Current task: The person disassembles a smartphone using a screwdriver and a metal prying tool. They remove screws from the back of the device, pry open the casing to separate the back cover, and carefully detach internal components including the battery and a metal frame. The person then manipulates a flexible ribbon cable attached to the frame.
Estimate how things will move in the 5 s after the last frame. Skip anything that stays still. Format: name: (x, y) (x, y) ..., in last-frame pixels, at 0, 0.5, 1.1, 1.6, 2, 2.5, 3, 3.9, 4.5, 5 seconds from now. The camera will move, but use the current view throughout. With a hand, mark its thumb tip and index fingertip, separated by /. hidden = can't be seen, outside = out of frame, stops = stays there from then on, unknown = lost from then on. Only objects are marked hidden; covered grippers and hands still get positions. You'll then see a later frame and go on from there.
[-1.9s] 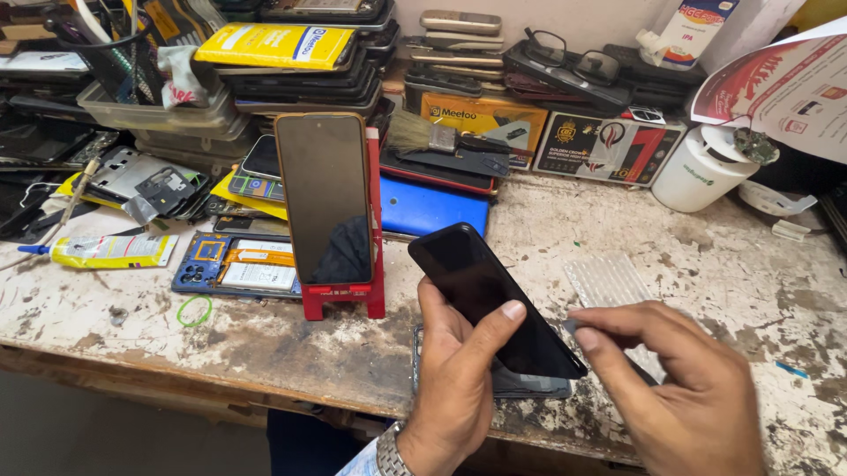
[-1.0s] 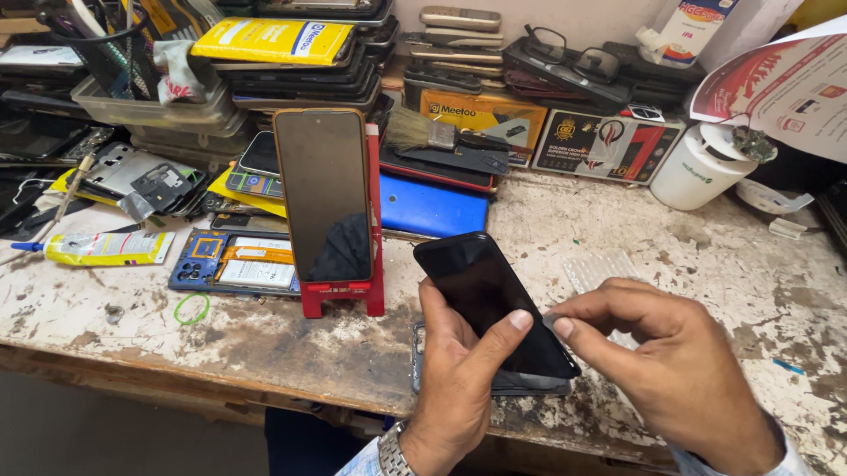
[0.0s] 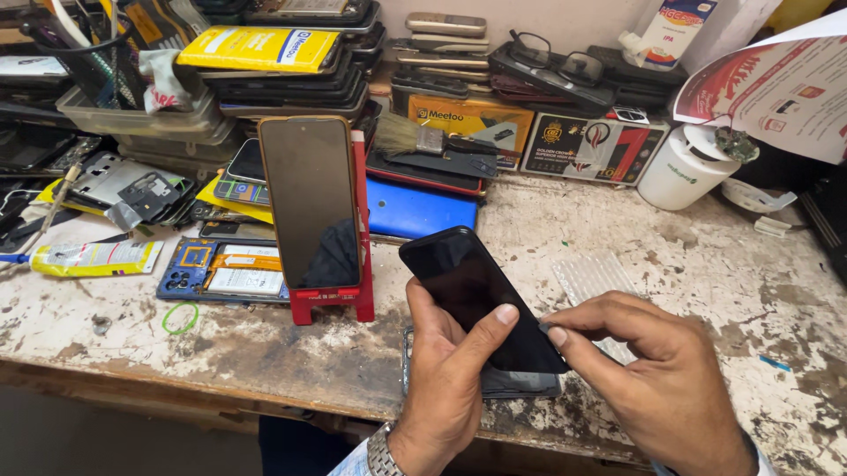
black smartphone body with screen and battery: (482, 301) (466, 303) (485, 315) (487, 316) (477, 311) (476, 314) (483, 321) (482, 321) (479, 321) (491, 328)
flat metal prying tool: (548, 328) (547, 329) (546, 330) (592, 360) (575, 349) (554, 336) (535, 324) (568, 348) (595, 368) (611, 347)
left hand: (506, 312)/(463, 269) (508, 319)/(458, 273) (518, 339)/(468, 269) (523, 343)/(476, 273) (519, 340)/(469, 277) (527, 343)/(469, 283) (533, 348)/(474, 283) (534, 344)/(468, 287) (541, 343)/(457, 284) (547, 361)/(466, 280)
right hand: (563, 340)/(554, 324) (540, 338)/(548, 316) (557, 346)/(553, 328) (553, 347)/(547, 321) (531, 338)/(541, 318) (544, 340)/(549, 320) (547, 339)/(542, 317) (533, 331)/(545, 314) (550, 337)/(550, 316) (560, 327)/(559, 300)

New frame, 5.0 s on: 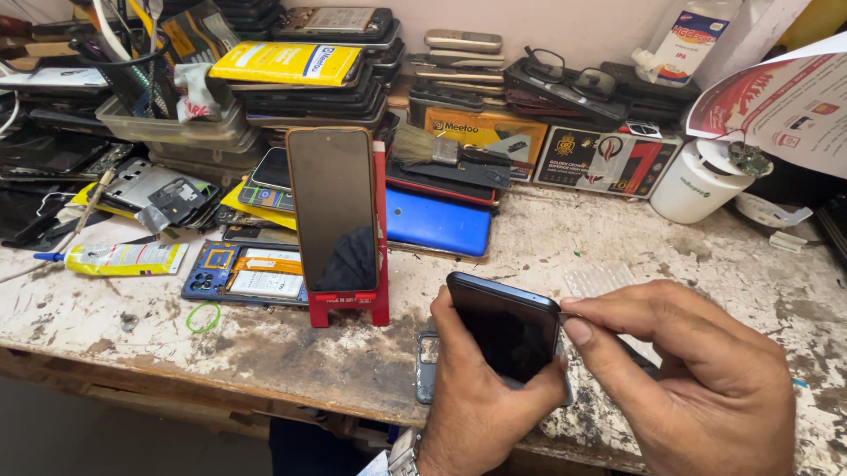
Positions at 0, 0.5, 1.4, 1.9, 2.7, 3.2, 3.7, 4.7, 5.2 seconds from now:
black smartphone body with screen and battery: (508, 333) (511, 336) (453, 323) (470, 323) (492, 334) (500, 339) (498, 338) (487, 335) (458, 335)
black phone midframe: hidden hidden (465, 328) (496, 314) (509, 333) (529, 340) (515, 343) (516, 319) (521, 308)
flat metal prying tool: (629, 352) (627, 365) (644, 364) stops
left hand: (563, 367)/(484, 286) (550, 365)/(461, 282) (439, 328)/(463, 236) (450, 328)/(476, 243) (511, 341)/(490, 260) (523, 349)/(481, 257) (518, 346)/(483, 253) (505, 341)/(490, 260) (435, 310)/(486, 274)
right hand: (577, 333)/(576, 307) (571, 334)/(569, 303) (623, 336)/(631, 325) (505, 427)/(525, 343) (537, 374)/(536, 308) (529, 340)/(521, 299) (522, 335)/(509, 298) (533, 297)/(531, 262) (544, 254)/(536, 242)

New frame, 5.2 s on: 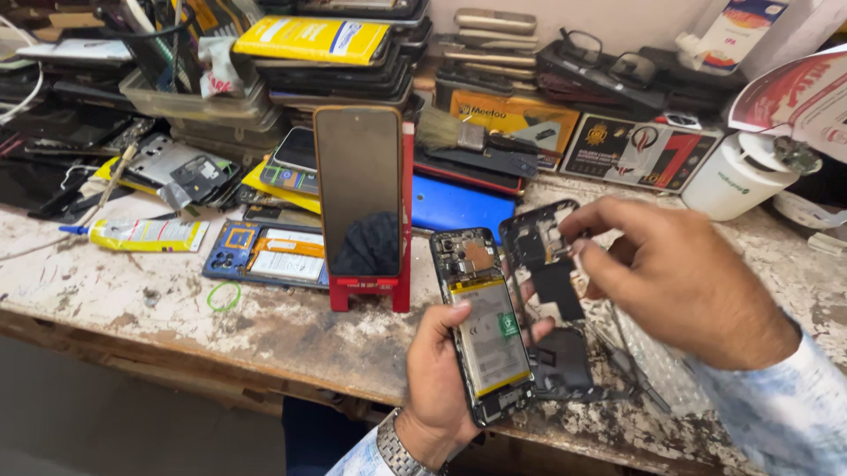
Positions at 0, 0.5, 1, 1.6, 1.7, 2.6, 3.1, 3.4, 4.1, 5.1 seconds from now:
black smartphone body with screen and battery: (483, 325) (434, 341) (447, 353) (508, 359) (514, 363) (496, 349) (495, 342) (507, 342) (510, 346) (520, 349)
black phone midframe: (566, 301) (541, 327) (528, 330) stops
left hand: (461, 299)/(514, 264) (394, 329)/(451, 275) (412, 342)/(465, 289) (443, 326)/(533, 314) (451, 329)/(529, 312) (440, 308)/(518, 300) (433, 304)/(521, 297) (438, 301)/(529, 292) (435, 307)/(535, 291) (462, 322)/(564, 315)
right hand: (578, 246)/(569, 234) (510, 277)/(498, 272) (545, 309)/(531, 287) (574, 411)/(583, 384) (569, 406)/(580, 377) (596, 383)/(587, 354) (586, 432)/(596, 408) (567, 445)/(578, 400) (562, 437)/(569, 402) (559, 443)/(579, 411)

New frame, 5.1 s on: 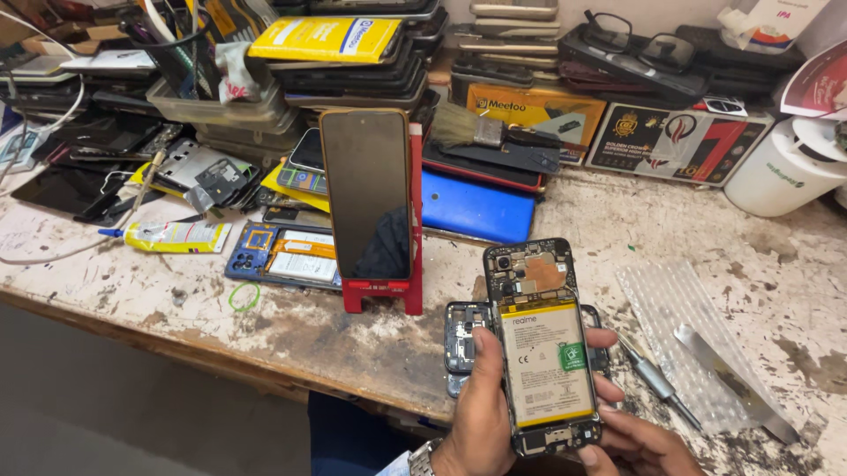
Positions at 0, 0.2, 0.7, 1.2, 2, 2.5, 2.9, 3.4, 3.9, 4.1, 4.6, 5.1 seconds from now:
black smartphone body with screen and battery: (541, 346) (538, 343) (553, 337) (594, 337) (580, 355) (579, 358) (592, 368) (581, 371) (551, 381) (556, 384) stops
left hand: (472, 324)/(585, 315) (468, 318)/(581, 318) (497, 316)/(578, 311) (588, 372)/(553, 292) (561, 348)/(530, 279) (560, 349)/(537, 291) (544, 362)/(510, 287) (522, 371)/(524, 354) (521, 388)/(523, 369) (522, 398)/(525, 379) stops
right hand: (588, 442)/(609, 410) (584, 443)/(610, 413) (588, 428)/(606, 400) (592, 441)/(595, 389) (613, 433)/(629, 413) (621, 433)/(643, 414) (658, 430)/(661, 400) (665, 396)/(668, 361) (600, 409)/(612, 395) (594, 410)/(599, 396) (593, 412)/(593, 403) (589, 408)/(591, 397)

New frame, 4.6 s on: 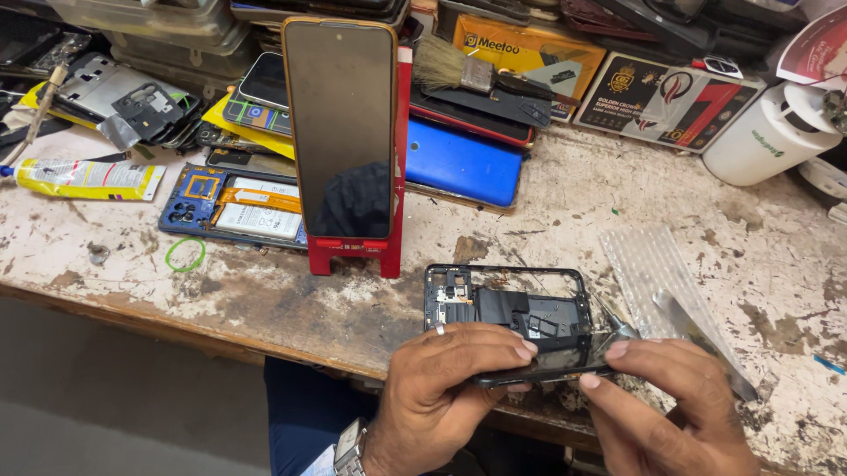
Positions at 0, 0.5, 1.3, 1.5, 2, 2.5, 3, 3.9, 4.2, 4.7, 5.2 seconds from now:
black smartphone body with screen and battery: (552, 364) (553, 364) (558, 364) (558, 362) (562, 352) (562, 346) (556, 343) stops
left hand: (516, 381)/(523, 362) (514, 383)/(524, 363) (516, 380)/(526, 361) (515, 377)/(528, 362) (514, 356)/(515, 342) (510, 341)/(505, 310) (504, 335)/(485, 260) (500, 331)/(484, 250) (491, 334)/(477, 247) (489, 362)/(475, 251) (487, 369)/(480, 257)
right hand: (580, 388)/(589, 382) (577, 384)/(586, 375) (578, 390)/(575, 380) (587, 388)/(589, 380) (620, 369)/(646, 339) (617, 365)/(663, 312) (617, 364)/(652, 308) (608, 366)/(636, 314) (616, 363)/(635, 309) (614, 364)/(637, 311) (613, 368)/(641, 313)

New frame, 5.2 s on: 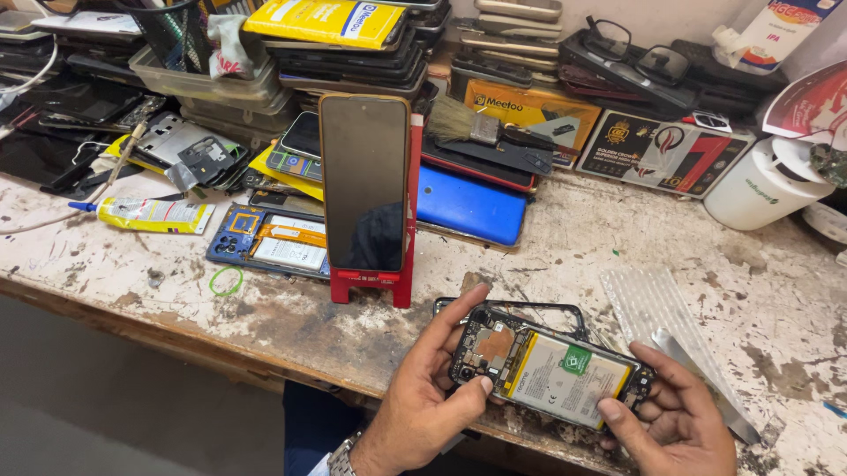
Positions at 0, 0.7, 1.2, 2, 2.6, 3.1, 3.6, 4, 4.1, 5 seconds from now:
black smartphone body with screen and battery: (552, 370) (583, 340) (546, 350) (426, 347) (417, 347) (417, 347) (413, 348) (412, 345) (412, 343) (420, 334)
black phone midframe: (521, 315) (521, 315) (521, 315) (521, 315) (471, 317) (459, 315) (457, 317) (456, 317) (466, 320) (500, 323)
left hand: (481, 388)/(478, 289) (536, 365)/(506, 276) (547, 365)/(541, 298) (407, 343)/(420, 292) (398, 342)/(411, 289) (397, 343)/(410, 288) (395, 345)/(409, 291) (392, 344)/(404, 286) (393, 343)/(406, 289) (406, 329)/(411, 287)
right hand: (613, 402)/(640, 350) (612, 394)/(645, 369) (581, 410)/(590, 368) (611, 356)/(610, 338) (496, 306)/(491, 290) (491, 300)/(488, 288) (499, 300)/(494, 287) (527, 369)/(531, 346) (529, 378)/(533, 361) (561, 364)/(561, 354)

